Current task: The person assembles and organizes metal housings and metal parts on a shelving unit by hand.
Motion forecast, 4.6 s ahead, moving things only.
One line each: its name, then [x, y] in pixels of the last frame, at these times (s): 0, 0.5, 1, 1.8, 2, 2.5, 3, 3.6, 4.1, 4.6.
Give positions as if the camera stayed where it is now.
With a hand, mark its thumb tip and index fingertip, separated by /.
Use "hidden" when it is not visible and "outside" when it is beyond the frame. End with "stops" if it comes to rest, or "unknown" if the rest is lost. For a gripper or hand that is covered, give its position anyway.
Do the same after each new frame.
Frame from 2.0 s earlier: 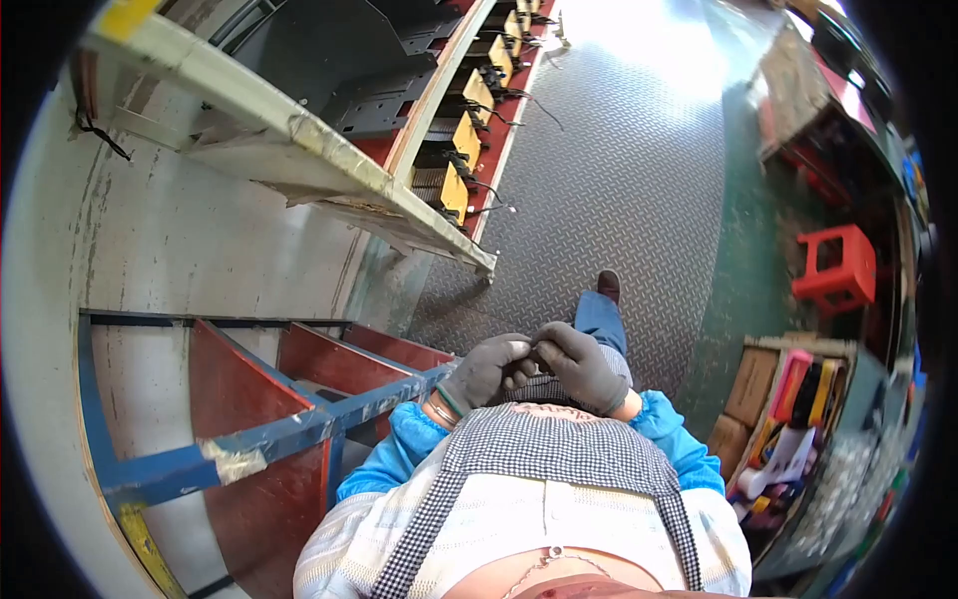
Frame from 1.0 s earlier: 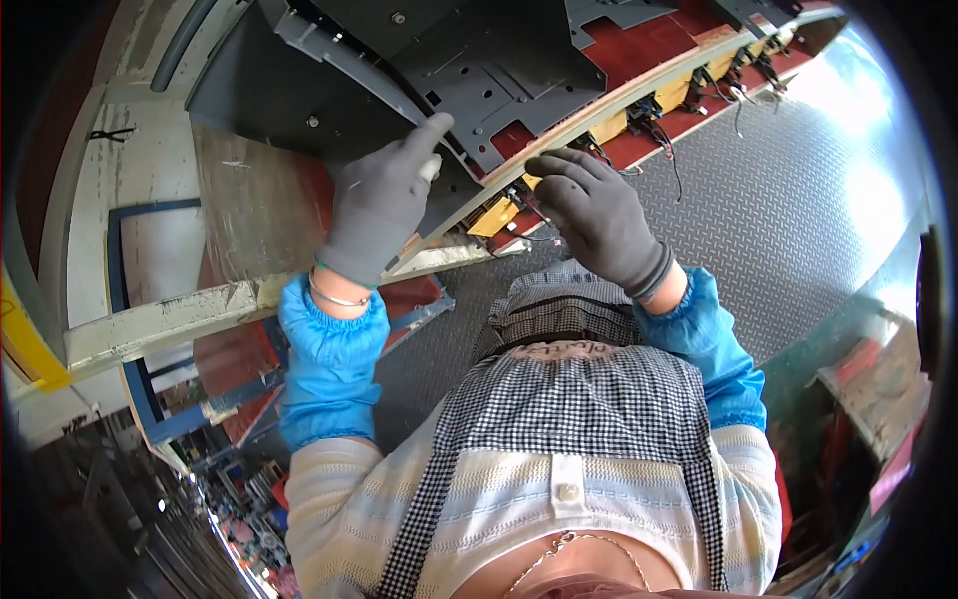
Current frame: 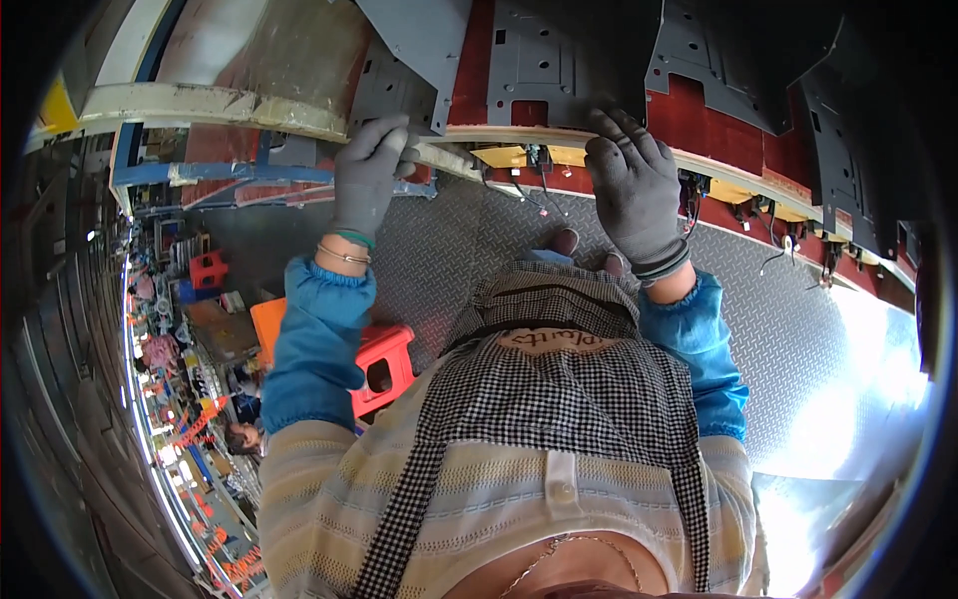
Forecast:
left hand: [400, 130]/[406, 119] [465, 149]/[438, 120] [463, 130]/[464, 130] [445, 131]/[450, 129] [449, 131]/[453, 127] [461, 132]/[467, 132] [449, 128]/[456, 125] [660, 221]/[674, 212] [804, 234]/[806, 223] [819, 255]/[825, 243]
right hand: [601, 161]/[596, 142] [603, 163]/[599, 146] [598, 171]/[599, 155] [708, 168]/[714, 156] [782, 159]/[785, 139] [783, 141]/[777, 122] [774, 152]/[780, 119] [873, 279]/[875, 269] [869, 292]/[868, 283] [913, 287]/[915, 281]

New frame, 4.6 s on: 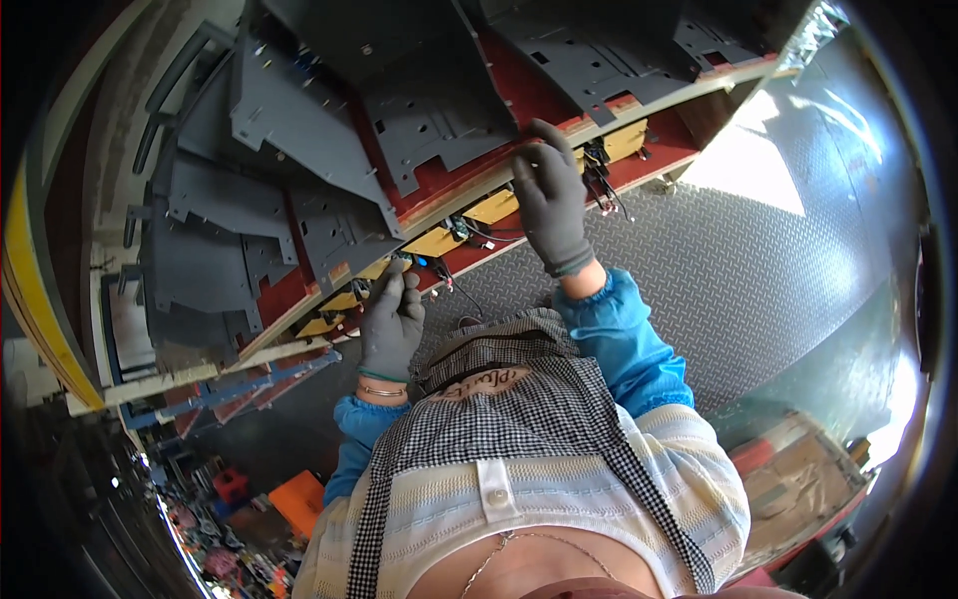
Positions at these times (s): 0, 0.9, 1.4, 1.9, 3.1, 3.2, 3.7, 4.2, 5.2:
left hand: [389, 280]/[397, 263] [444, 185]/[457, 164] [477, 133]/[486, 117] [540, 128]/[538, 117] [469, 150]/[483, 146] [468, 151]/[483, 150] [475, 154]/[487, 151] [485, 153]/[491, 148] [471, 160]/[482, 166]
right hand: [517, 161]/[519, 150] [493, 169]/[494, 155] [634, 127]/[641, 117] [695, 102]/[695, 94] [679, 119]/[674, 111] [672, 124]/[666, 119] [663, 114]/[657, 108] [669, 113]/[662, 109] [756, 70]/[752, 62]

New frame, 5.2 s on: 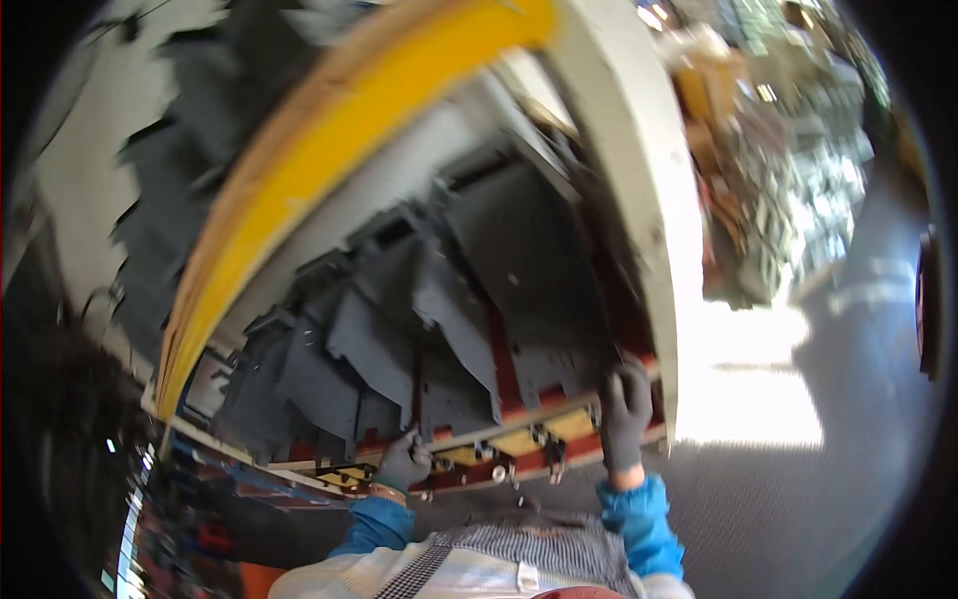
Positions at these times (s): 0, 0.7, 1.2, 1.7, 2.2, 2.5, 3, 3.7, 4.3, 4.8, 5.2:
left hand: [408, 428]/[412, 435] [415, 423]/[418, 419] [422, 423]/[426, 416] [430, 421]/[437, 410] [430, 423]/[438, 413] [427, 426]/[434, 415] [430, 429]/[437, 416] [436, 428]/[439, 416] [426, 450]/[434, 439] [388, 487]/[398, 483] [393, 493]/[405, 496]
right hand: [613, 380]/[614, 370] [609, 367]/[610, 358] [619, 368]/[619, 363] [291, 116]/[263, 120] [344, 56]/[326, 54] [199, 236]/[180, 235] [223, 198]/[208, 190] [219, 192]/[202, 191] [165, 307]/[154, 311] [168, 280]/[160, 281] [148, 357]/[143, 354]

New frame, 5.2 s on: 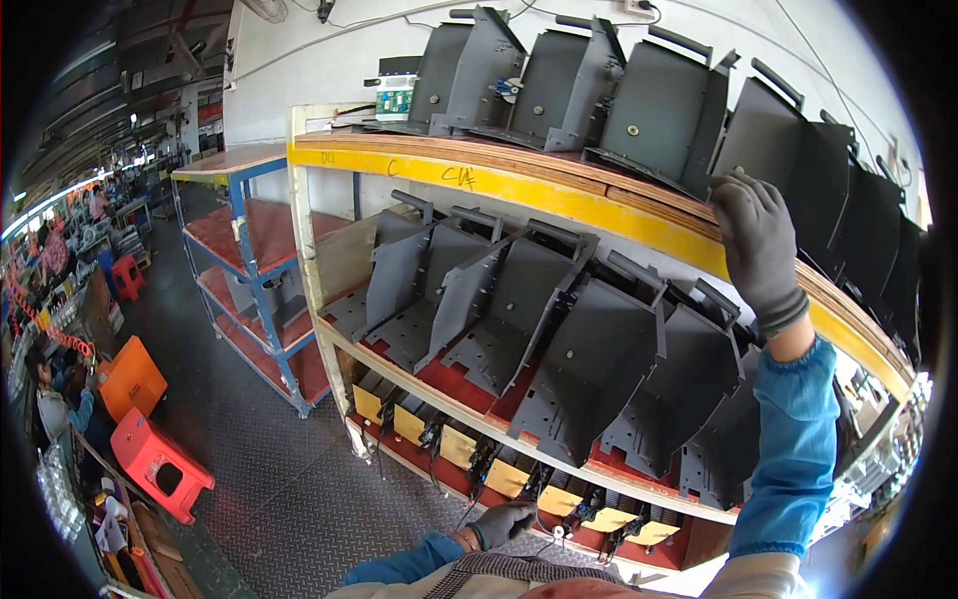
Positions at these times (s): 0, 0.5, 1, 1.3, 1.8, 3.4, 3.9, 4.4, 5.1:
left hand: [526, 507]/[534, 516] [503, 510]/[512, 518] [486, 525]/[495, 526] [482, 523]/[488, 525] [463, 510]/[471, 512] [369, 504]/[378, 503] outside outside outside
right hand: [724, 209]/[725, 198] [706, 201]/[704, 187] [709, 199]/[710, 187] [709, 190]/[712, 180] [638, 161]/[635, 148] unknown

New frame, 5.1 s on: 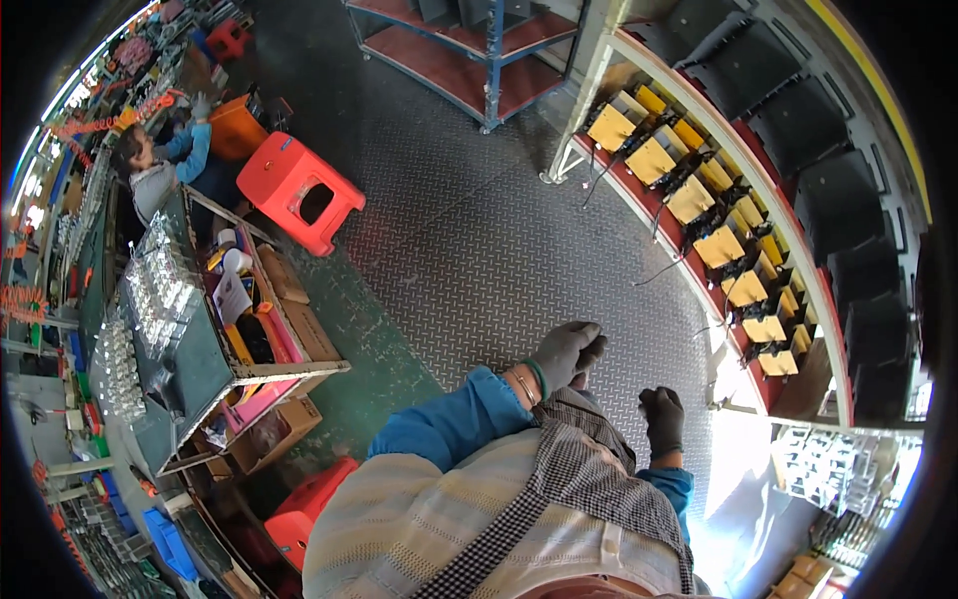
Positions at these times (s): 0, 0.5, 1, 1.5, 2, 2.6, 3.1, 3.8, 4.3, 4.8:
dark gray metal housing with black cylindrical spindle: [439, 9] [439, 9] [439, 9] [439, 9] [439, 9] [439, 9] [439, 9] [439, 9] outside outside
left hand: [594, 332]/[600, 339] [540, 299]/[550, 300] [502, 256]/[512, 264] [474, 193]/[483, 202] [405, 134]/[414, 135] [390, 52]/[397, 53] [365, 59]/[372, 61] [349, 64]/[354, 63] stops
right hand: [662, 391]/[654, 388] [634, 413]/[629, 413] [591, 311]/[585, 313] [584, 303]/[579, 307] [528, 145]/[525, 150] [445, 35]/[440, 37] [401, 23]/[397, 26] [408, 5]/[411, 9] outside outside

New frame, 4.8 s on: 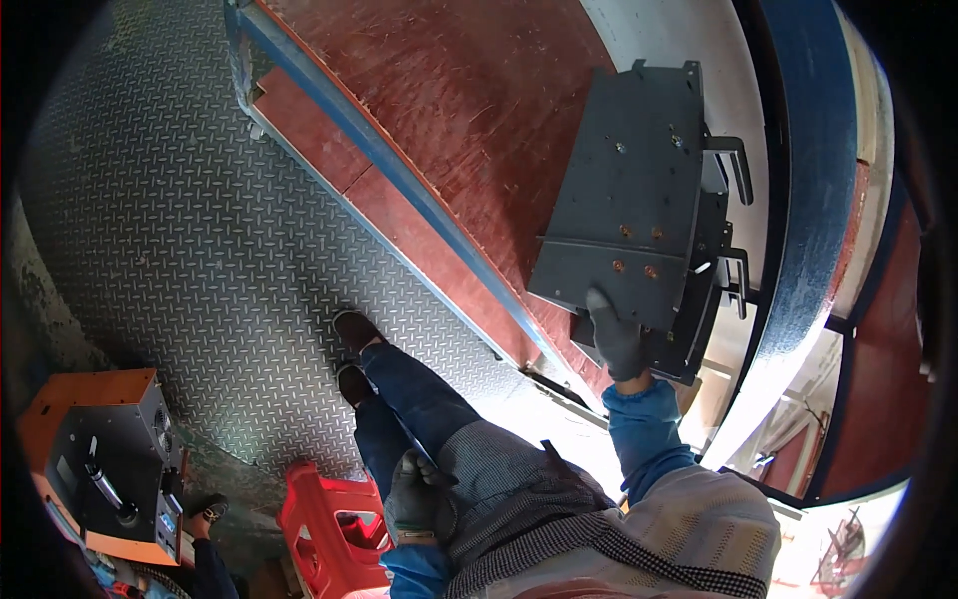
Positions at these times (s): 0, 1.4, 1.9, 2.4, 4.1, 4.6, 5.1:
dark gray metal housing with black cylindrical spindle: [626, 202] [536, 162] [500, 147] [507, 145] [464, 98] [490, 114] [470, 130]
left hand: [405, 461]/[415, 460] outside [336, 124]/[341, 109] [363, 173]/[373, 163] [277, 113]/[297, 86] [411, 195]/[403, 180] [393, 146]/[391, 156]
right hand: [591, 297]/[601, 274] [534, 330]/[538, 319] [561, 236]/[562, 231] [531, 340]/[522, 331] [652, 241]/[653, 207] [649, 201]/[640, 186] [436, 236]/[426, 227]

